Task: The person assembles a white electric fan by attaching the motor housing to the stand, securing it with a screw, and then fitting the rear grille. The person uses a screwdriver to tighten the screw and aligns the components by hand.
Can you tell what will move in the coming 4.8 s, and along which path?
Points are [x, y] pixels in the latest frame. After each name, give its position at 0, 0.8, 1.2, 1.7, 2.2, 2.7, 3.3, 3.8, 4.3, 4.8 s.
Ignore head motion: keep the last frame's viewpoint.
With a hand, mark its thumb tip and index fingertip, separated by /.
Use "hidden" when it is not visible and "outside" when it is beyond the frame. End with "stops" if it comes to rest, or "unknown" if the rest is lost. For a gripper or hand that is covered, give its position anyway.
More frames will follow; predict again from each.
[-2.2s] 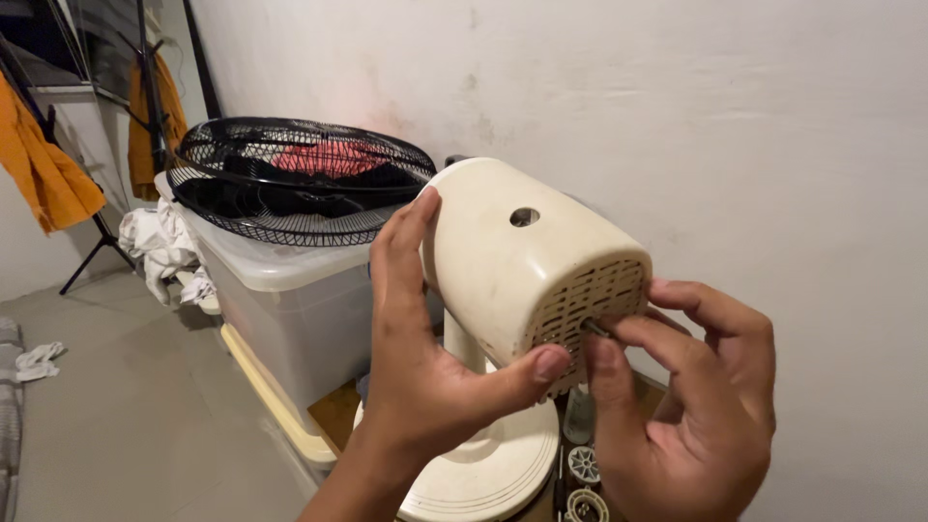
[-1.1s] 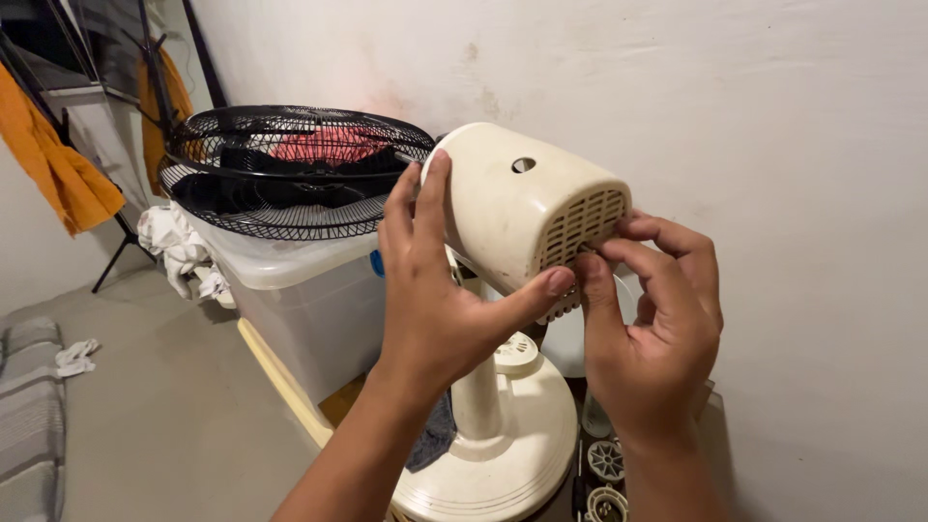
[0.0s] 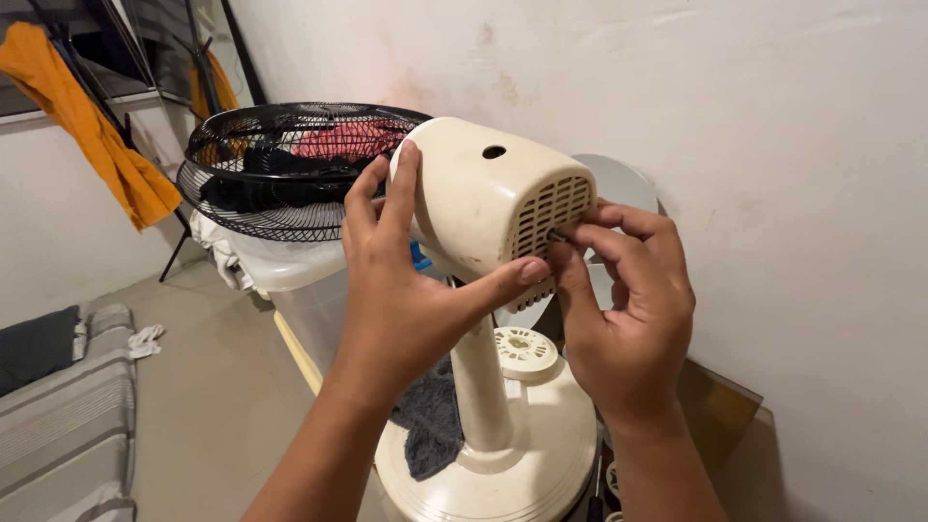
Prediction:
small metal screw: [558, 236] [554, 236] [554, 232] [544, 236] [540, 243] [541, 240] [538, 244] [535, 247] [532, 250] [529, 253]
left hand: [535, 277]/[404, 145] [529, 286]/[410, 146] [536, 284]/[405, 150] [507, 281]/[384, 150] [437, 226]/[424, 169] [432, 218]/[432, 171] [430, 222]/[430, 177] [441, 242]/[417, 162] [529, 307]/[361, 159] [526, 315]/[385, 153]
right hand: [562, 249]/[573, 230] [551, 252]/[563, 236] [554, 244]/[565, 231] [542, 254]/[554, 235] [539, 263]/[550, 245] [543, 253]/[554, 237] [547, 254]/[555, 234] [547, 245]/[556, 247] [553, 239]/[566, 264] [547, 265]/[559, 250]

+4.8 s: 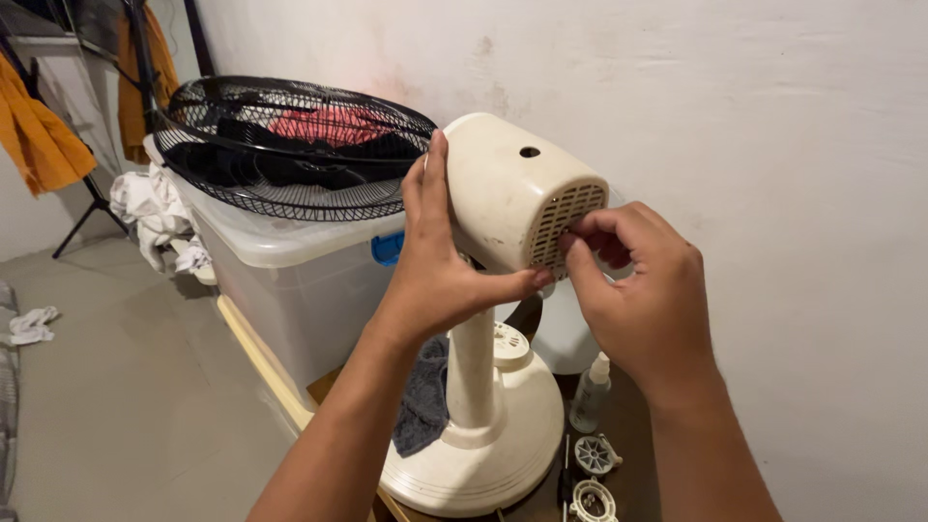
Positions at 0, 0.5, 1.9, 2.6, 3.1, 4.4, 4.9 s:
cream plastic fan motor housing: [519, 196] [525, 195] [522, 202] [525, 198] [522, 215] [526, 204] [526, 204]
black-handled screwdriver: [566, 479] [566, 479] [570, 467] [617, 486] [569, 486] [668, 302] [671, 297]
left hand: [546, 288]/[429, 129] [548, 292]/[432, 130] [554, 293]/[429, 147] [555, 290]/[428, 146] [555, 288]/[444, 156] [552, 296]/[434, 132] [552, 295]/[435, 135]
right hand: [574, 244]/[584, 233] [579, 233]/[591, 262] [564, 509]/[576, 489] [600, 482]/[592, 479] [580, 498]/[565, 511] [737, 340]/[712, 310] [747, 330]/[713, 302]

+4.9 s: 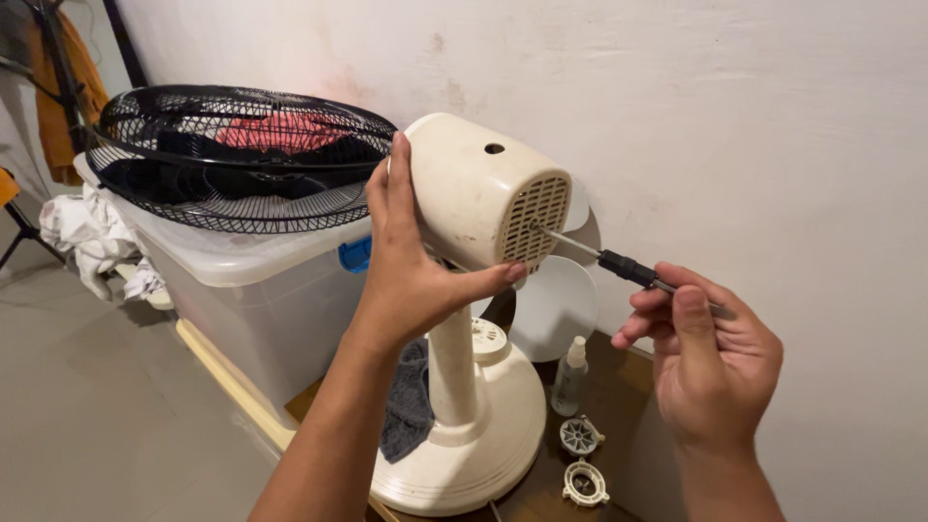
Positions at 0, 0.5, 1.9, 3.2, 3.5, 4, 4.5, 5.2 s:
black-handled screwdriver: [626, 268] [621, 269] [611, 261] [605, 265] [602, 257] [599, 261] stops
right hand: [695, 291]/[664, 269] [688, 295]/[654, 275] [631, 303]/[640, 248] [611, 302]/[638, 268] [614, 293]/[650, 256] [611, 294]/[631, 259] [611, 295]/[628, 259] [598, 302]/[627, 268]

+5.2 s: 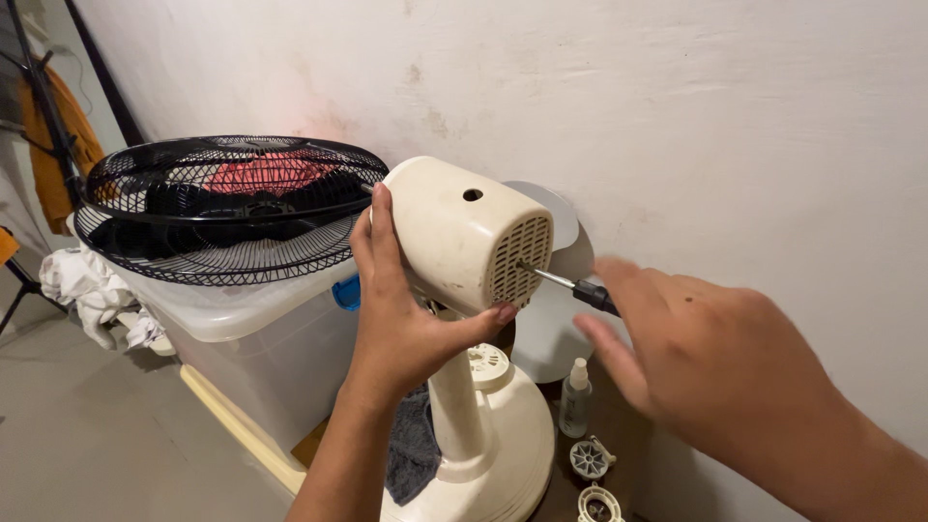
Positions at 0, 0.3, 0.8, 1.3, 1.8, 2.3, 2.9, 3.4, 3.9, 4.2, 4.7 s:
cream plastic fan motor housing: [467, 235] [468, 234] [469, 234] [469, 233] [469, 234] [468, 234] [464, 240] [470, 210] [462, 221] [464, 209] [465, 230]
black-handled screwdriver: [590, 293] [586, 289] [594, 290] [595, 287] [592, 286] [586, 286] [585, 292] [597, 307] [586, 308] [583, 307] [575, 317]
left hand: [510, 314]/[367, 184] [510, 315]/[368, 183] [508, 313]/[369, 183] [510, 311]/[370, 181] [512, 312]/[369, 182] [509, 312]/[369, 184] [506, 317]/[370, 189] [482, 299]/[372, 173] [429, 155]/[386, 190] [447, 157]/[414, 177] [446, 194]/[438, 200]
right hand: [596, 332]/[622, 295] [606, 327]/[616, 292] [612, 322]/[631, 299] [616, 318]/[637, 303] [604, 316]/[624, 282] [601, 327]/[611, 273] [589, 321]/[611, 296] [600, 333]/[608, 292] [585, 317]/[602, 299] [577, 317]/[596, 309] [577, 324]/[584, 314]

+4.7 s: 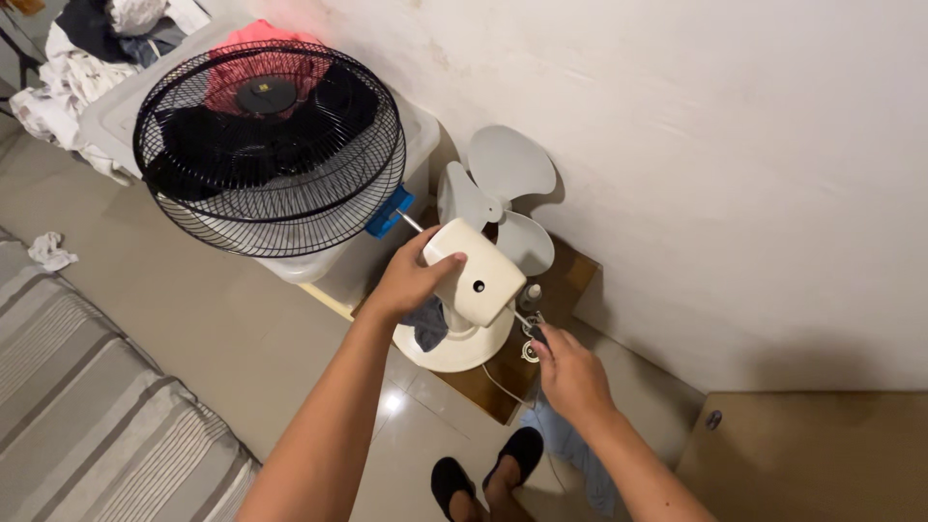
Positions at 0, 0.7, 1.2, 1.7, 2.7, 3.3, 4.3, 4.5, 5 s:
black-handled screwdriver: [535, 332] [534, 340] [524, 333] [531, 344] [525, 330] [521, 330] stops
right hand: [535, 341]/[540, 326] [525, 348]/[530, 341] [523, 343]/[525, 335] [523, 350]/[527, 342] [526, 339]/[528, 327] [519, 335]/[527, 342] [521, 337]/[527, 328] [518, 336]/[529, 338] [513, 337]/[523, 343]

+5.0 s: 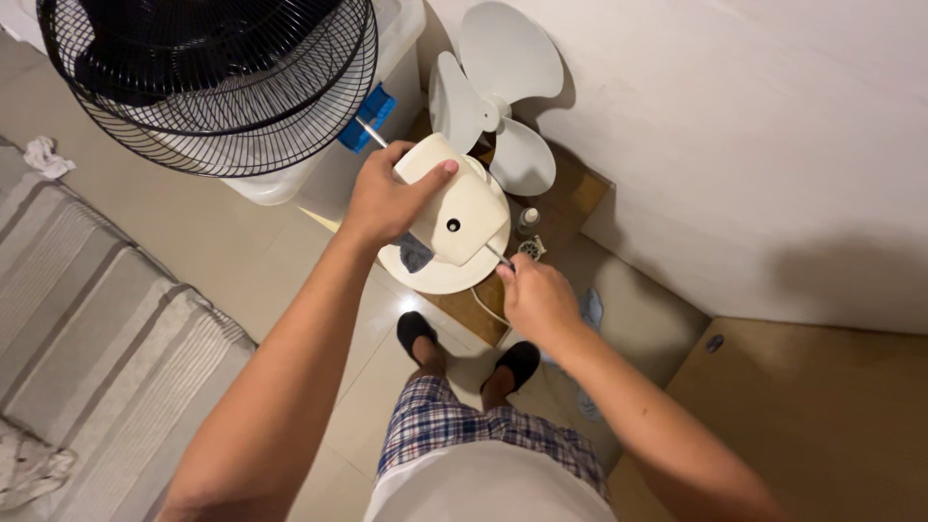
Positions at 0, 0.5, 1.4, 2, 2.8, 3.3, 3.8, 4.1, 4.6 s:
black-handled screwdriver: [506, 262] [499, 256] [499, 259] [544, 238] [544, 229] [605, 271] [593, 272] [576, 251] [566, 249]
left hand: [453, 168]/[428, 158] [452, 169]/[433, 161] [453, 172]/[430, 162] [424, 163]/[401, 138] [426, 174]/[403, 142] [381, 235]/[376, 225] [406, 259]/[413, 256] [413, 251]/[414, 260] [398, 253]/[398, 259]
right hand: [501, 269]/[514, 275] [498, 264]/[509, 275] [500, 259]/[511, 276] [518, 238]/[532, 220] [520, 223]/[527, 208] [584, 268]/[587, 271] [577, 273]/[578, 283] [565, 252]/[565, 269] [555, 252]/[550, 267]

